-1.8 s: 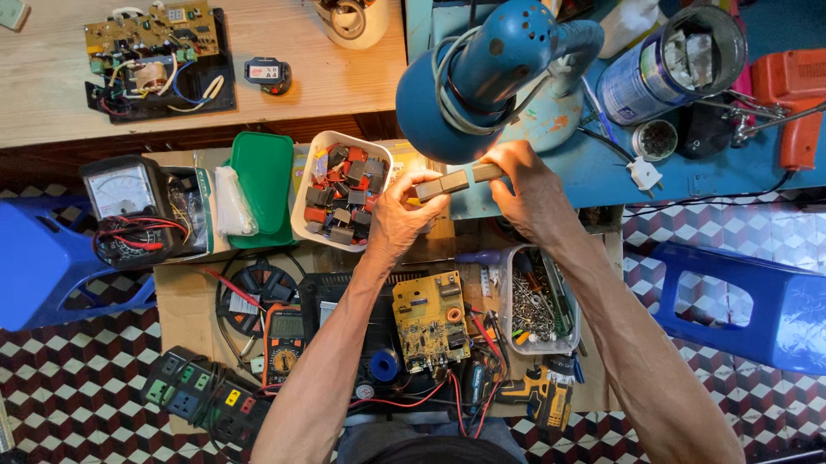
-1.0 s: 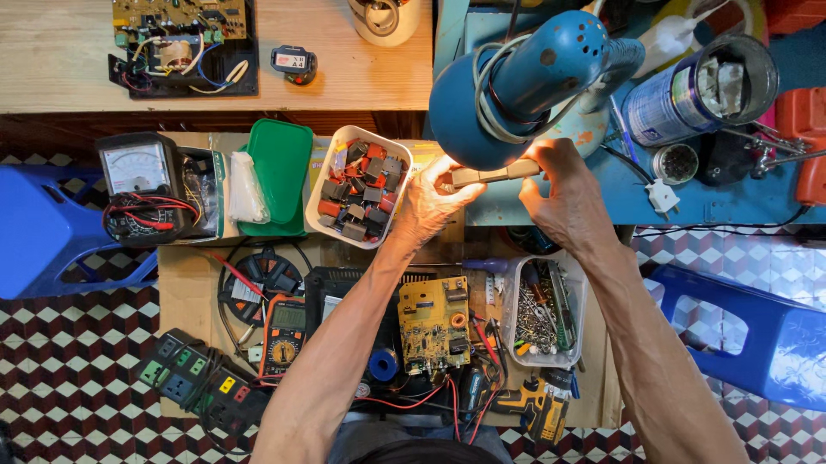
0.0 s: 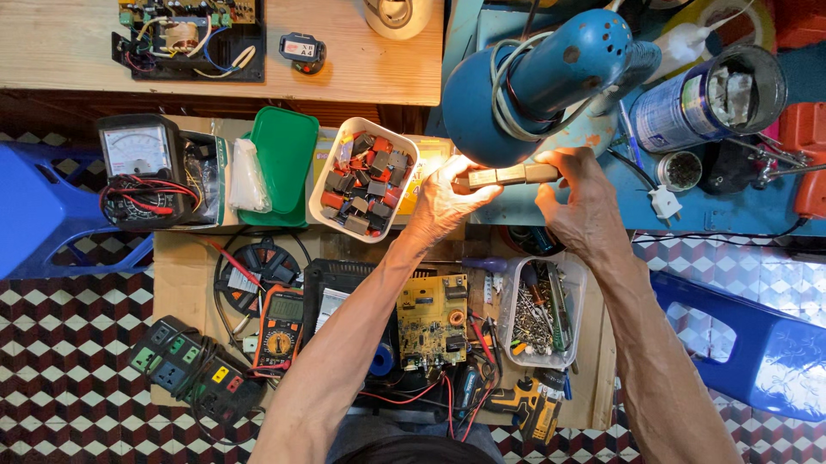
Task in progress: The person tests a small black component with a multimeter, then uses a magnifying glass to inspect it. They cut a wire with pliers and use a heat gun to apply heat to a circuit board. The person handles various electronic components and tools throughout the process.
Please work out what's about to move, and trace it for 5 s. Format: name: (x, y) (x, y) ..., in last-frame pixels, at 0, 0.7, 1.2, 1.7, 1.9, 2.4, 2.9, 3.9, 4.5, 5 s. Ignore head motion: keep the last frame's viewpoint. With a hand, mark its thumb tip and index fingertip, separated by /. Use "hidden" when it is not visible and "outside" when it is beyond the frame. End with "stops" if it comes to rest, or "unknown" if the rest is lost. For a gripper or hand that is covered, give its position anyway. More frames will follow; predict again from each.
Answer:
grey-brown ferrite core half: (541, 173) (533, 183) (506, 195) (508, 194) (507, 185) (537, 173) stops
grey-brown ferrite core half: (496, 177) (494, 199) (503, 213) (514, 214) (512, 202) (523, 199) (527, 200) (525, 206) (533, 207) (494, 193)
black magnifying glass on a clip stand: (790, 166) (790, 166) (790, 166) (790, 166) (790, 166) (790, 166) (790, 166) (790, 166) outside (634, 237)
left hand: (498, 190)/(489, 165) (505, 211)/(505, 177) (506, 231)/(506, 176) (523, 228)/(516, 182) (515, 223)/(505, 178) (536, 225)/(517, 172) (548, 224)/(514, 167) (534, 233)/(526, 189) (542, 235)/(527, 188) (505, 220)/(489, 172)
right hand: (545, 190)/(545, 157) (536, 199)/(538, 168) (515, 204)/(505, 186) (533, 204)/(520, 185) (538, 187)/(519, 174) (539, 198)/(524, 178) (549, 203)/(518, 179) (568, 210)/(563, 185) outside (631, 263)/(614, 258)

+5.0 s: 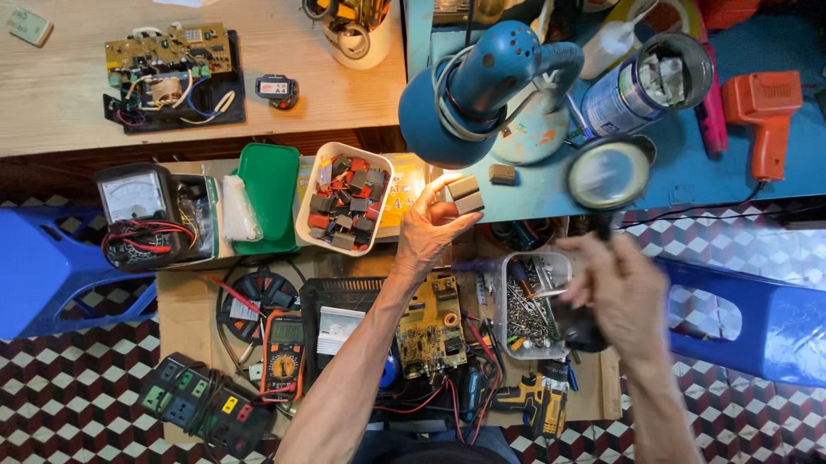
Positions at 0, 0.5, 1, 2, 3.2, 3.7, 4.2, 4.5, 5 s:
black magnifying glass on a clip stand: (603, 222) (482, 242) (477, 243) (476, 240) (484, 252) stops
left hand: (477, 218)/(458, 177) (480, 221)/(462, 180) (481, 220)/(466, 190) (473, 215)/(472, 206) (484, 217)/(470, 180) stops
right hand: (591, 241)/(577, 240) (470, 264)/(470, 254) (466, 264)/(470, 259) (462, 260)/(473, 259) (463, 266)/(469, 270) stops

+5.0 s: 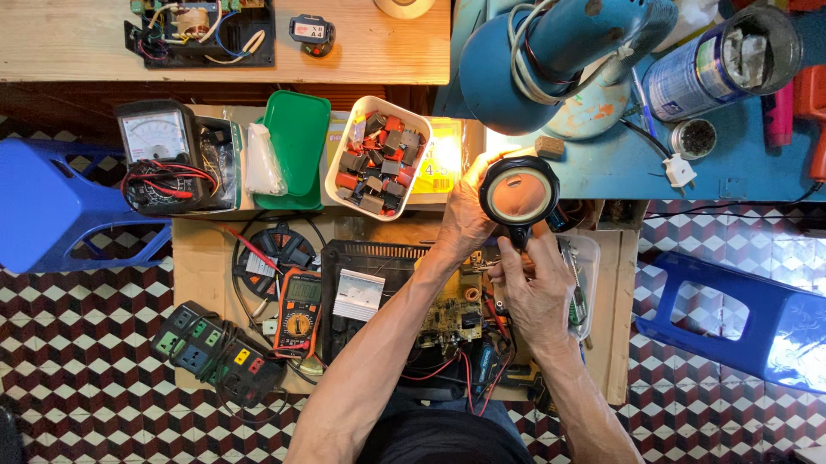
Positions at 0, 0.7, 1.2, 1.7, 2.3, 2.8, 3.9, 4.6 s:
grey-brown ferrite core half: (514, 183) (511, 182) (510, 183) (510, 183) hidden hidden (525, 170) (573, 181)
black magnifying glass on a clip stand: (518, 233) (514, 232) (510, 232) (510, 231) (515, 229) (523, 230) (629, 234) outside
left hand: (529, 196)/(513, 155) (529, 196)/(514, 155) (525, 194)/(513, 151) (523, 193)/(511, 151) (528, 197)/(511, 154) (527, 196)/(513, 155) (508, 170)/(518, 173) (554, 200)/(562, 148)
right hand: (502, 245)/(511, 257) (499, 245)/(511, 260) (497, 245)/(509, 262) (497, 245)/(507, 258) (499, 245)/(509, 263) (508, 244)/(510, 246) (579, 243)/(571, 241) outside

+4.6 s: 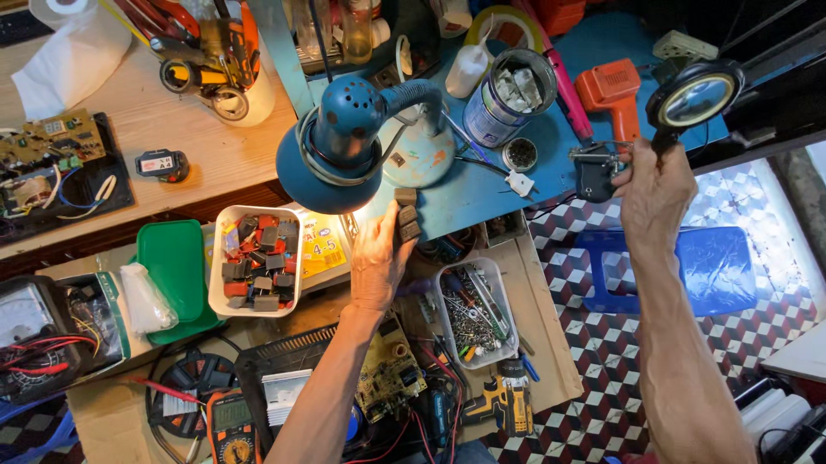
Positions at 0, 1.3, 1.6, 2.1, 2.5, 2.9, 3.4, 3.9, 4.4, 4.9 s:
grey-brown ferrite core half: (408, 223) (388, 205) stops
small black plastic component: hidden (348, 217) (348, 219) (344, 233) (361, 247) (369, 260) (366, 276) (354, 305) (341, 335) outside
black magnifying glass on a clip stand: (665, 139) (532, 132) stops
left hand: (414, 239)/(394, 198) (347, 219)/(349, 212) (336, 229)/(341, 213) (330, 236)/(337, 227) (347, 245)/(359, 243) (350, 250)/(373, 260) (351, 268)/(366, 268) (278, 364)/(286, 346) (353, 337)/(346, 330) outside/(212, 463)
right hand: (641, 141)/(632, 146) (458, 240)/(457, 224) (400, 240)/(394, 224) (386, 237)/(380, 224) (377, 248)/(372, 242) (379, 252)/(377, 253) (391, 263)/(387, 268) (455, 323)/(456, 324) (496, 349)/(492, 358) (382, 245)/(396, 224)

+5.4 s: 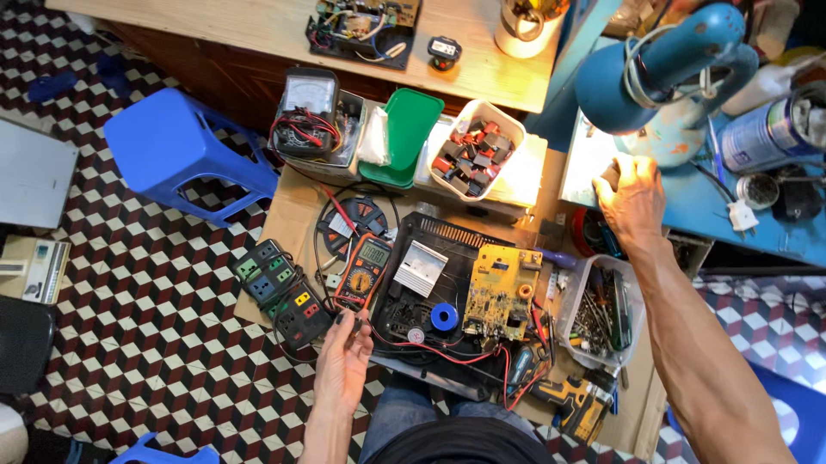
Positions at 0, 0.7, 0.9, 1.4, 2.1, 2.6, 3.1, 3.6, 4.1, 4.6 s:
small black plastic component: (357, 322) (318, 297) (310, 279) (366, 261) (451, 290) (468, 299) (454, 300) (455, 303) (467, 296) (493, 283)
red and black needle-nose pliers: (539, 322) (539, 322) (539, 322) (539, 322) (539, 322) (539, 322) (539, 322) (546, 333) (558, 343) (709, 395)
left hand: (347, 318)/(350, 313) (306, 291)/(314, 287) (298, 273)/(305, 270) (366, 262)/(369, 261) (451, 286)/(455, 277) (465, 292)/(465, 287) (451, 292)/(453, 287) (453, 295)/(456, 293) (468, 293)/(469, 278) (485, 281)/(492, 268)
right hand: (595, 183)/(616, 159) (475, 160)/(493, 141) (499, 213)/(513, 226) (577, 393)/(575, 389) (615, 381)/(615, 378) (553, 338)/(546, 337) (552, 323)/(544, 328) (545, 318)/(551, 311) (563, 331)/(559, 337) (757, 388)/(751, 391)

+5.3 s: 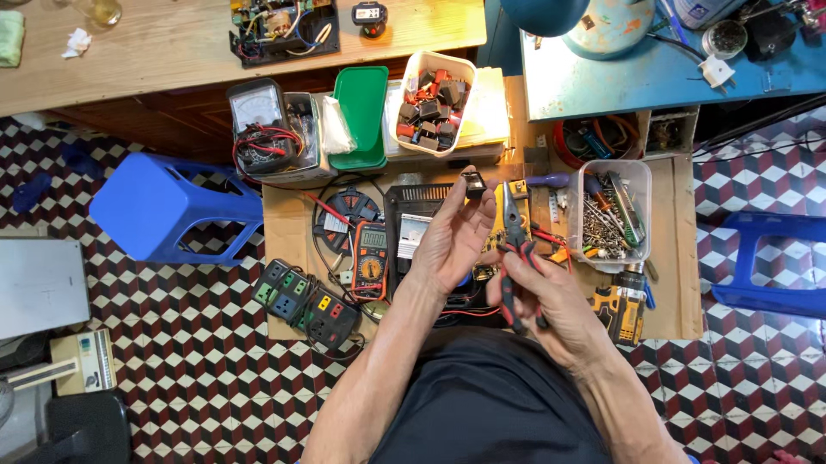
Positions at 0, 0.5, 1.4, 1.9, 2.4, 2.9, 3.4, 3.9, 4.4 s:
small black plastic component: (474, 183) (474, 182) (507, 158) (526, 115) (525, 114) (539, 118) (544, 120) (538, 131) (537, 133)
red and black needle-nose pliers: (515, 238) (491, 240) (537, 200) (624, 108) (619, 73) (615, 82) (604, 107) (601, 110) (597, 113)
left hand: (458, 184)/(472, 173) (462, 187)/(476, 165) (500, 157)/(508, 143) (506, 108)/(526, 120) (517, 111)/(546, 113) (526, 110)/(542, 115) (534, 106)/(545, 102) (532, 113)/(542, 112) (532, 115)/(540, 116)
right hand: (512, 257)/(491, 259) (499, 253)/(481, 261) (547, 231)/(517, 228) (597, 159)/(570, 169) (586, 129)/(559, 144) (586, 137)/(563, 153) (580, 161)/(565, 179) (581, 162)/(566, 184) (581, 165)/(565, 186)

